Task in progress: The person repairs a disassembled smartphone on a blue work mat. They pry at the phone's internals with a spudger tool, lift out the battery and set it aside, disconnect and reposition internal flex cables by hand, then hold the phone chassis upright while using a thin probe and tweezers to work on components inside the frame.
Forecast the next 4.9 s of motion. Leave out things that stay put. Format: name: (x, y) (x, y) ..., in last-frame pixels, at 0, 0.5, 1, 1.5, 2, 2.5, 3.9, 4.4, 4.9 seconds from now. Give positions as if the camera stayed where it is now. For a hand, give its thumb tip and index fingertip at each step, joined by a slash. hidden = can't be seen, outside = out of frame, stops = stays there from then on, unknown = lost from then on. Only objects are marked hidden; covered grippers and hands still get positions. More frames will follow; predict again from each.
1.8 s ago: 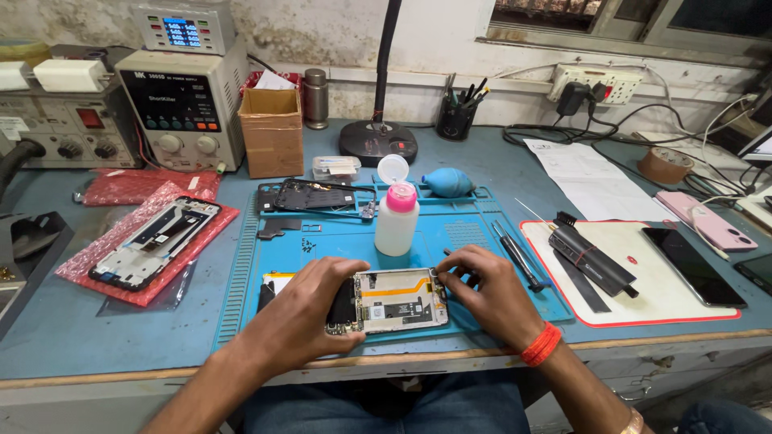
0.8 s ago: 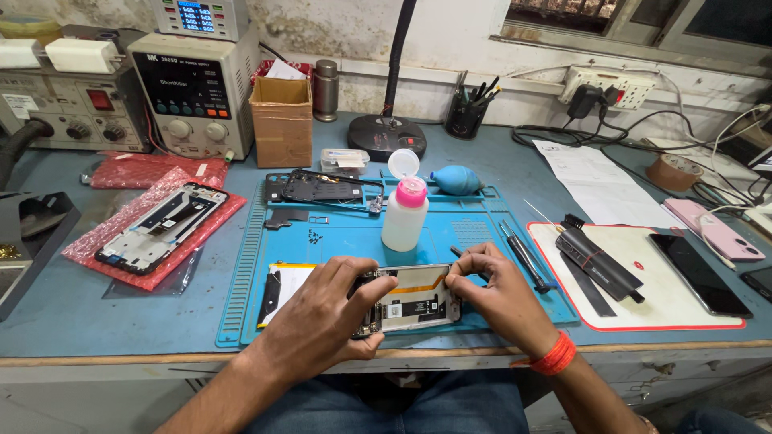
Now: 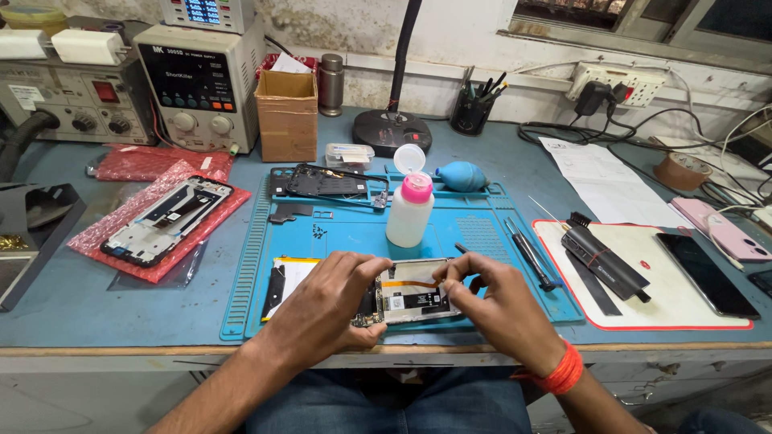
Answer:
orange flex cable: (414, 283) (417, 285) (418, 287) (413, 283) (409, 283) (408, 277) (454, 216) stops
white bottle with pink cap: (410, 211) (410, 211) (410, 211) (410, 211) (410, 211) (410, 211) (410, 211) (430, 204) (535, 147)
right hand: (448, 287)/(453, 292) (454, 275)/(453, 289) (453, 281)/(453, 292) (444, 264)/(433, 258) (408, 285)/(411, 283) (423, 271)/(421, 277) (436, 206)/(453, 171) (420, 223)/(431, 185) (504, 151)/(538, 122)

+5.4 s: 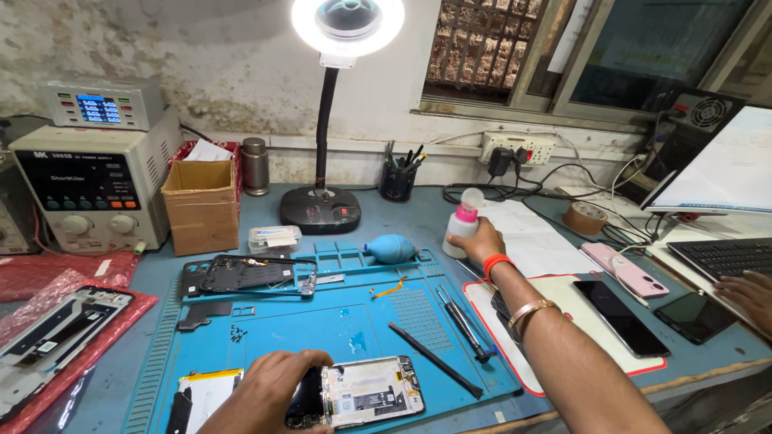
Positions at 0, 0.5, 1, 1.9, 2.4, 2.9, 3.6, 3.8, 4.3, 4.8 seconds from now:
opened smartphone chassis: (358, 392) (360, 389) (361, 386) (366, 380) stops
black spudger: (435, 359) (435, 359) (438, 313) (429, 308) stops
left hand: (329, 433)/(328, 359) (329, 433)/(333, 356) outside/(334, 358) (333, 431)/(336, 348) (333, 430)/(334, 349) (334, 431)/(336, 350) stops
right hand: (434, 229)/(464, 211) (427, 288)/(436, 284) (436, 320)/(447, 311) (424, 327)/(410, 320) (423, 330)/(411, 323) (424, 365)/(419, 355) (415, 368)/(415, 358) (416, 369)/(417, 359) (425, 353)/(417, 337) (406, 361)/(402, 344)

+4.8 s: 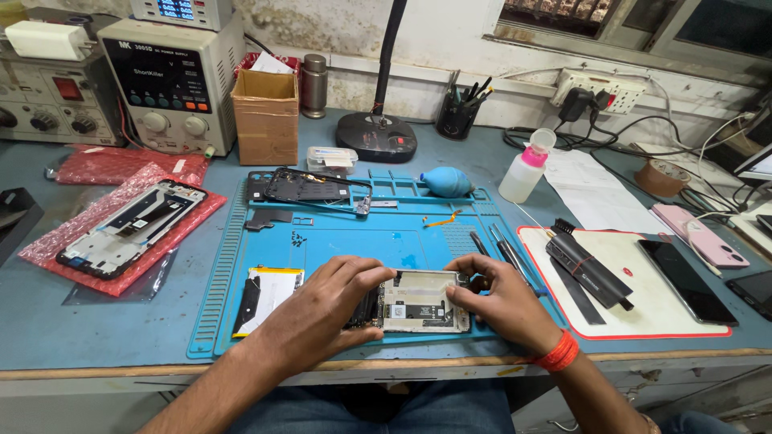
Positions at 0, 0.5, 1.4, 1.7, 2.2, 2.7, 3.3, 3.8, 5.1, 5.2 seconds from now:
opened smartphone chassis: (410, 301) (411, 301) (412, 300) (407, 274) (374, 282) (398, 319) (412, 337) (414, 344) (391, 320) (389, 320)
right hand: (447, 291)/(444, 276) (468, 274)/(447, 275) (472, 274)/(450, 276) (481, 264)/(459, 265) (445, 304)/(425, 296) (447, 338)/(471, 283) (442, 339)/(442, 331) (446, 344)/(453, 327) (518, 253)/(523, 247) (515, 254)/(521, 250)

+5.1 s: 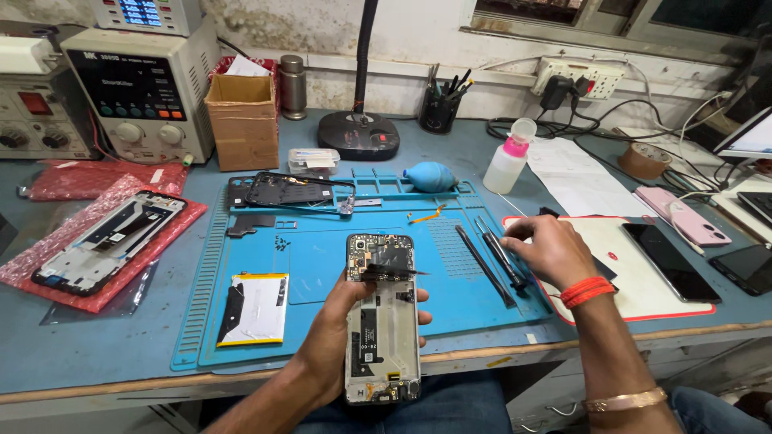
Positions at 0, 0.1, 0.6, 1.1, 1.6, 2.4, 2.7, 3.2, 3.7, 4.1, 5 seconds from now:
opened smartphone chassis: (381, 318) (379, 318) (388, 327) (391, 328) (389, 331) (392, 336) (387, 335) (372, 315) (372, 315) (373, 318) (374, 321)
metal tweezers: (492, 247) (492, 247) (494, 250) (527, 182) hidden (434, 259) (436, 246) (406, 241) (396, 254) (408, 253) (423, 256)
left hand: (368, 278)/(400, 273) (365, 275)/(399, 271) (371, 274)/(409, 280) (372, 282)/(414, 279) (386, 275)/(411, 286) (405, 285)/(421, 293) (398, 283)/(417, 295) (382, 266)/(399, 282) (382, 268)/(399, 283) (391, 276)/(403, 290) (395, 280)/(406, 296)
right hand: (506, 243)/(511, 237) (503, 244)/(509, 240) (504, 251)/(510, 248) (522, 199)/(521, 187) (464, 261)/(464, 237) (422, 274)/(438, 268) (428, 263)/(431, 259) (465, 232)/(455, 220) (452, 244)/(455, 228) (452, 243)/(455, 230) (452, 248)/(454, 234)

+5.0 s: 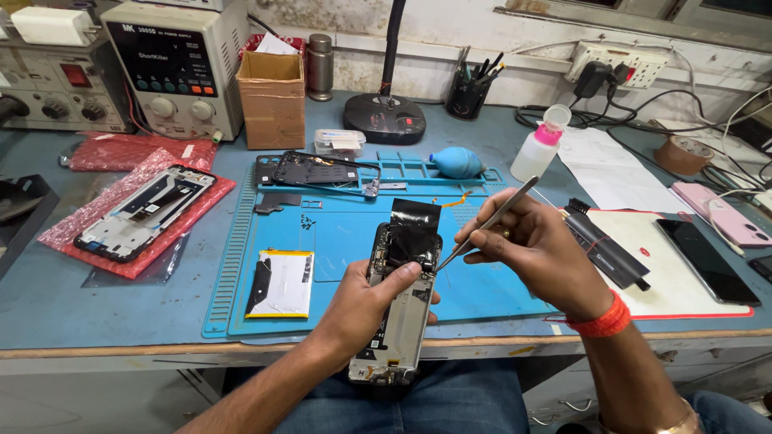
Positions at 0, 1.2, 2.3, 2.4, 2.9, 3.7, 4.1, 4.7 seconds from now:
metal tweezers: (489, 223) (483, 222) (477, 221) (477, 221) (462, 231) (482, 227) (486, 229) (496, 228)
left hand: (417, 264)/(427, 281) (416, 263)/(427, 275) (408, 254)/(423, 267) (407, 253)/(420, 267) (407, 254)/(423, 267) (404, 249)/(418, 267) (403, 247)/(417, 263) (398, 247)/(411, 262)
right hand: (477, 236)/(479, 221) (477, 226)/(478, 218) (471, 225)/(469, 217) (472, 225)/(468, 215) (467, 227)/(462, 217) (485, 225)/(482, 217) (490, 226)/(486, 218) (498, 227)/(493, 218)

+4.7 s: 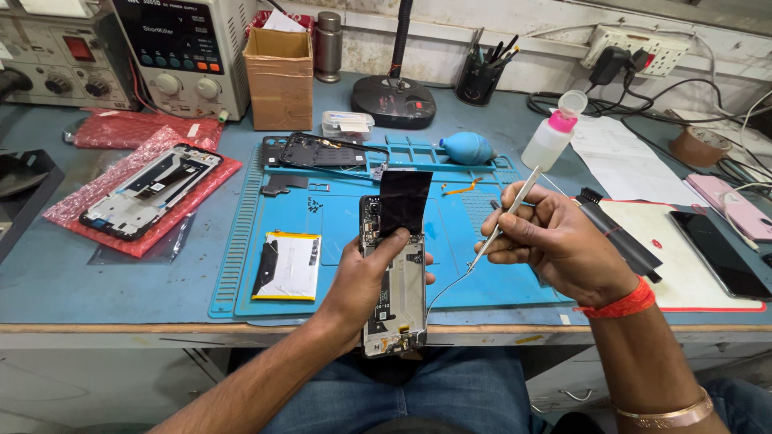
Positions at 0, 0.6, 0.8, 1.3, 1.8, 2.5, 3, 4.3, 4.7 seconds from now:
opened smartphone chassis: (393, 276) (387, 270) (380, 259) (366, 241) (352, 229) (358, 283) (354, 296) stops
metal tweezers: (505, 216) (514, 197) (523, 187) (478, 214) (502, 202) (486, 333) (464, 342) (468, 336) (458, 346)
left hand: (405, 233)/(418, 248) (391, 219)/(421, 249) (377, 209)/(413, 235) (363, 194)/(394, 213) (346, 192)/(352, 194) (349, 261)/(318, 237) (357, 270)/(314, 255) (379, 279)/(338, 250) (355, 280)/(324, 262)
right hand: (509, 215)/(503, 206) (516, 198)/(512, 187) (521, 185)/(517, 176) (476, 214)/(462, 219) (489, 200)/(491, 189) (471, 324)/(471, 306) (448, 326)/(450, 306) (451, 319)/(452, 302) (438, 326)/(442, 309)

